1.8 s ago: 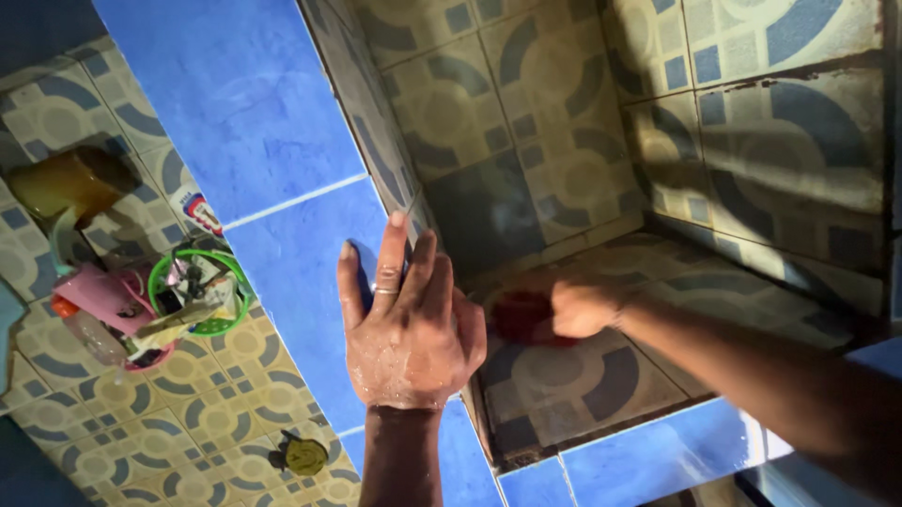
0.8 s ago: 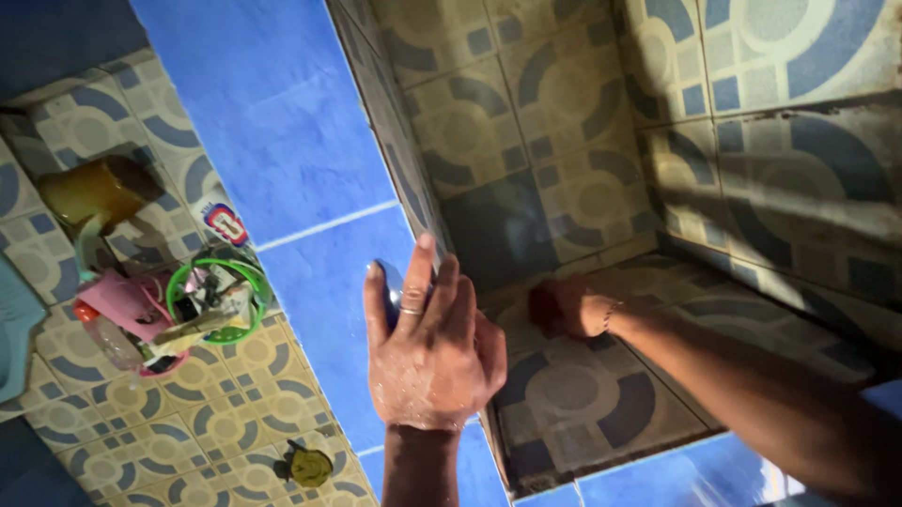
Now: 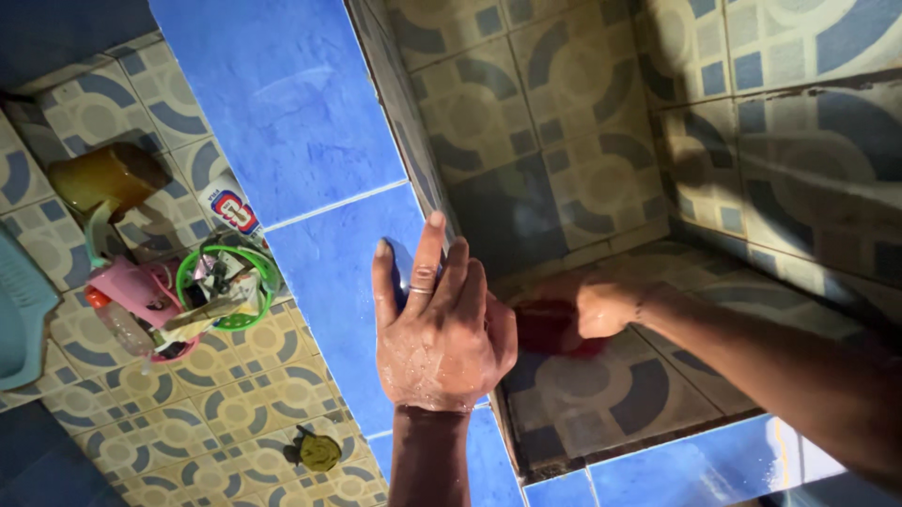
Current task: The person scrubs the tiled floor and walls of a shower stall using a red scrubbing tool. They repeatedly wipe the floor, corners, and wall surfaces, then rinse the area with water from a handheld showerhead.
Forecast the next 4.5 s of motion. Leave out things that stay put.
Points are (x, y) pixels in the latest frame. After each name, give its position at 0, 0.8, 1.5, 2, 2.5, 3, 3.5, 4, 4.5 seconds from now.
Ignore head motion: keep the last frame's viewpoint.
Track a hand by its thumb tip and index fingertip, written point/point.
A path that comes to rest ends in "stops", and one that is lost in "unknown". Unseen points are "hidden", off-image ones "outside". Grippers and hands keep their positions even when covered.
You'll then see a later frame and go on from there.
red scrubbing brush: (555, 327) (524, 332) (629, 299) (648, 293) (665, 299) (629, 291) (560, 314) (535, 338) (534, 353)
left hand: (481, 295)/(474, 271) (495, 282)/(487, 251) (491, 260)/(487, 237) (490, 266)/(485, 247) (497, 258)/(495, 245) (498, 254)/(495, 241) (498, 249)/(496, 232) (498, 246)/(493, 234) (489, 245)/(484, 228)
right hand: (565, 344)/(512, 304) (546, 347)/(526, 317) (636, 321)/(635, 285) (649, 311)/(646, 276) (649, 328)/(641, 273) (627, 327)/(608, 303) (587, 338)/(560, 308) (549, 341)/(555, 328) (542, 362)/(534, 344)

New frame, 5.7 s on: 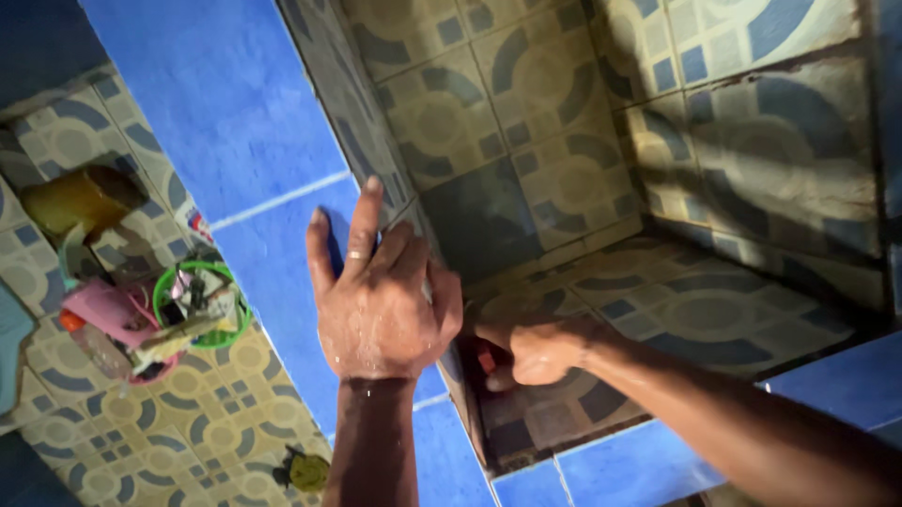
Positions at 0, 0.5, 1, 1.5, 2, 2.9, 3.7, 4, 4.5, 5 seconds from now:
red scrubbing brush: (489, 363) (491, 397) (498, 403) (502, 394) (503, 391) (561, 321) (526, 288) (545, 289) (527, 299) (546, 300)
left hand: (428, 262)/(423, 247) (419, 258)/(413, 243) (422, 257)/(420, 247) (423, 252)/(419, 250) (424, 251)/(419, 238) (414, 246)/(408, 241) (415, 237)/(410, 217) (422, 239)/(415, 225) (426, 237)/(421, 224) (438, 239)/(435, 225)
right hand: (496, 396)/(490, 367) (499, 415)/(487, 378) (502, 416)/(487, 385) (511, 416)/(512, 389) (515, 416)/(494, 382) (567, 345)/(567, 318) (518, 308)/(502, 287) (537, 309)/(512, 289) (525, 320)/(507, 295) (548, 329)/(531, 306)

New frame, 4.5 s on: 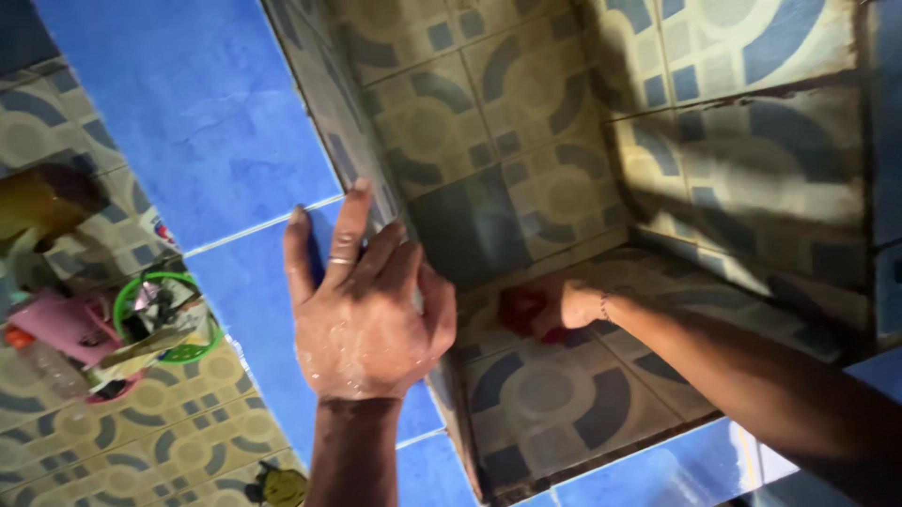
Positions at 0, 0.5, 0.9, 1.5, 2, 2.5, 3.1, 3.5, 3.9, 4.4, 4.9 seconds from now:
red scrubbing brush: (533, 313) (552, 311) (504, 330) (540, 295) (539, 294) (532, 298) (529, 323) (525, 323) (537, 320) (538, 304) (588, 268)
left hand: (419, 264)/(414, 249) (434, 264)/(429, 248) (443, 267)/(438, 260) (447, 267)/(440, 272) (447, 261)/(441, 266) (444, 257)/(439, 262) (453, 262)/(445, 261) (451, 253)/(446, 260) (450, 256)/(441, 261) (450, 252)/(433, 261) (429, 234)/(409, 239)
right hand: (533, 336)/(511, 309) (557, 342)/(537, 318) (520, 353)/(501, 327) (525, 302)/(520, 303) (527, 301)/(522, 289) (517, 304)/(531, 297) (524, 332)/(504, 308) (517, 333)/(504, 308) (526, 336)/(521, 321) (524, 320)/(517, 304) (587, 295)/(574, 258)

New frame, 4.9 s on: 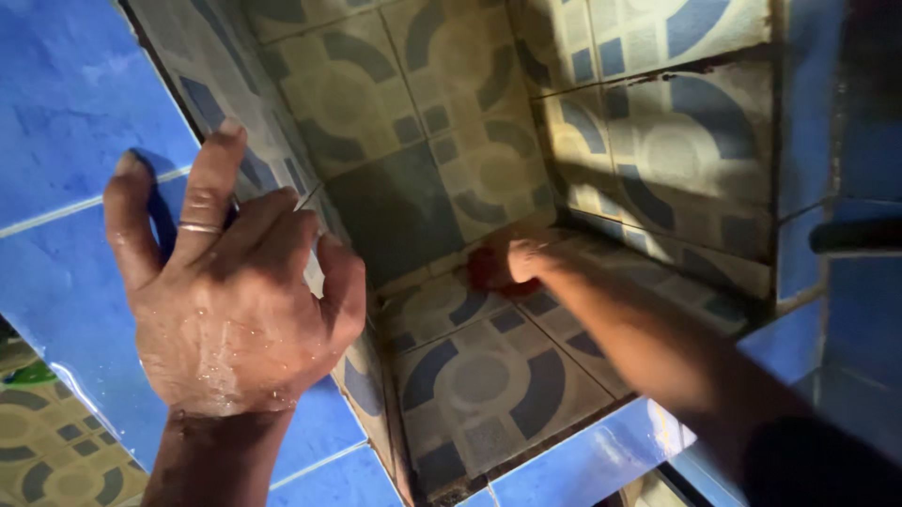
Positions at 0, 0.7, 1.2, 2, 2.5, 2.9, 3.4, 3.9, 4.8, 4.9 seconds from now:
red scrubbing brush: (498, 270) (456, 292) (457, 300) (509, 287) (467, 299) (422, 308) (433, 304) (461, 294) (553, 284) (559, 257)
left hand: (325, 232)/(304, 241) (345, 222)/(332, 230) (358, 225)/(344, 232) (335, 226)/(320, 230) (333, 220)/(320, 221) (329, 206)/(313, 219) (317, 211)/(307, 219) (309, 204)/(297, 212) (271, 171)/(261, 192) (271, 169)/(259, 194)
right hand: (500, 296)/(484, 263) (461, 309)/(445, 273) (459, 320)/(434, 292) (493, 304)/(467, 279) (476, 312)/(437, 288) (438, 318)/(426, 289) (437, 320)/(423, 300) (465, 314)/(458, 294) (550, 307)/(545, 286) (544, 281)/(556, 264)

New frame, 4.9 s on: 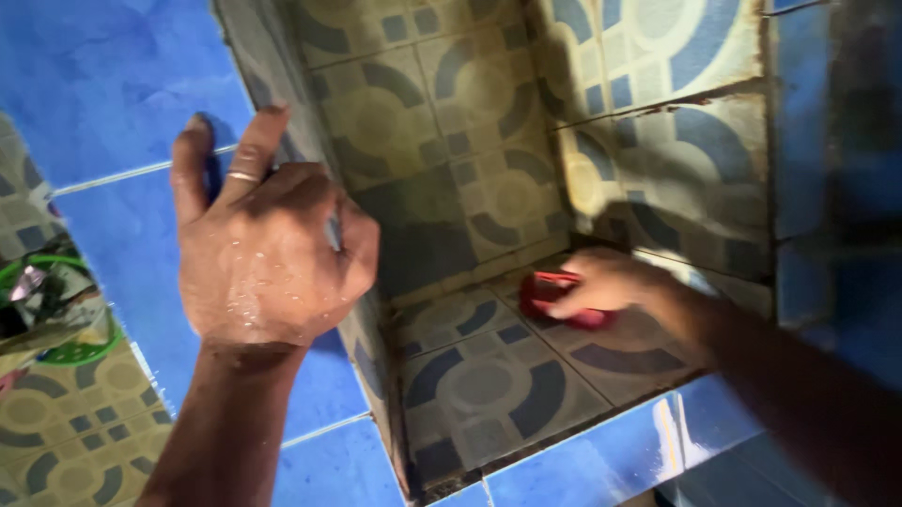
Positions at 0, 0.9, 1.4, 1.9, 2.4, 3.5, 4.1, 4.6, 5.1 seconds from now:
red scrubbing brush: (564, 300) (516, 371) (548, 331) (603, 308) (646, 292) (553, 287) (519, 300) (551, 288) (573, 268)
left hand: (341, 199)/(324, 217) (329, 204)/(324, 201) (329, 185)/(317, 193) (335, 196)/(330, 198) (331, 191)/(329, 193) (353, 210)/(335, 215) (376, 217)/(361, 215) (362, 225)/(345, 220) (340, 205)/(331, 191)
right hand: (549, 320)/(559, 305) (542, 394)/(544, 363) (557, 360)/(556, 320) (599, 327)/(608, 302) (617, 316)/(638, 292) (539, 297)/(556, 272) (512, 317)/(520, 299) (534, 307)/(541, 286) (562, 289)/(571, 272)

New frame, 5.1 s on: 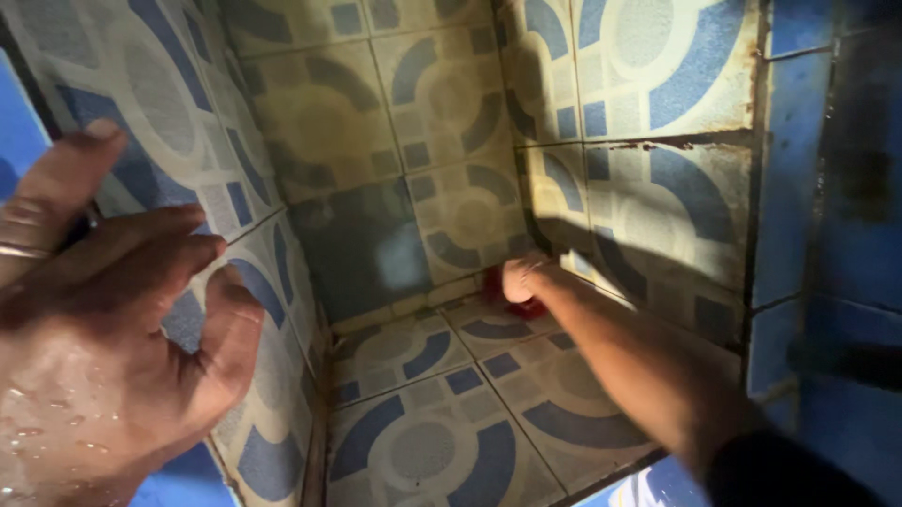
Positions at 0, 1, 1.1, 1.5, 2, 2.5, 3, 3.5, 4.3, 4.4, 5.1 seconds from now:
red scrubbing brush: (513, 290) (509, 314) (470, 319) (518, 318) (502, 325) (453, 349) (372, 376) (361, 348) (357, 387) (358, 353) (368, 339)
left hand: (220, 261)/(205, 238) (278, 254)/(246, 248) (276, 261)/(245, 249) (270, 248)/(237, 247) (246, 229)/(216, 224) (243, 225)/(208, 224) (271, 229)/(238, 217) (254, 219)/(226, 215) (242, 204)/(213, 200) (233, 214)/(208, 201) (277, 195)/(251, 192)
right hand: (502, 314)/(510, 294) (497, 335)/(500, 312) (462, 342)/(445, 318) (508, 342)/(507, 310) (503, 349)/(481, 320) (476, 365)/(467, 344) (401, 400)/(366, 376) (372, 379)/(381, 357) (370, 409)/(365, 391) (347, 377)/(343, 366) (373, 357)/(352, 328)

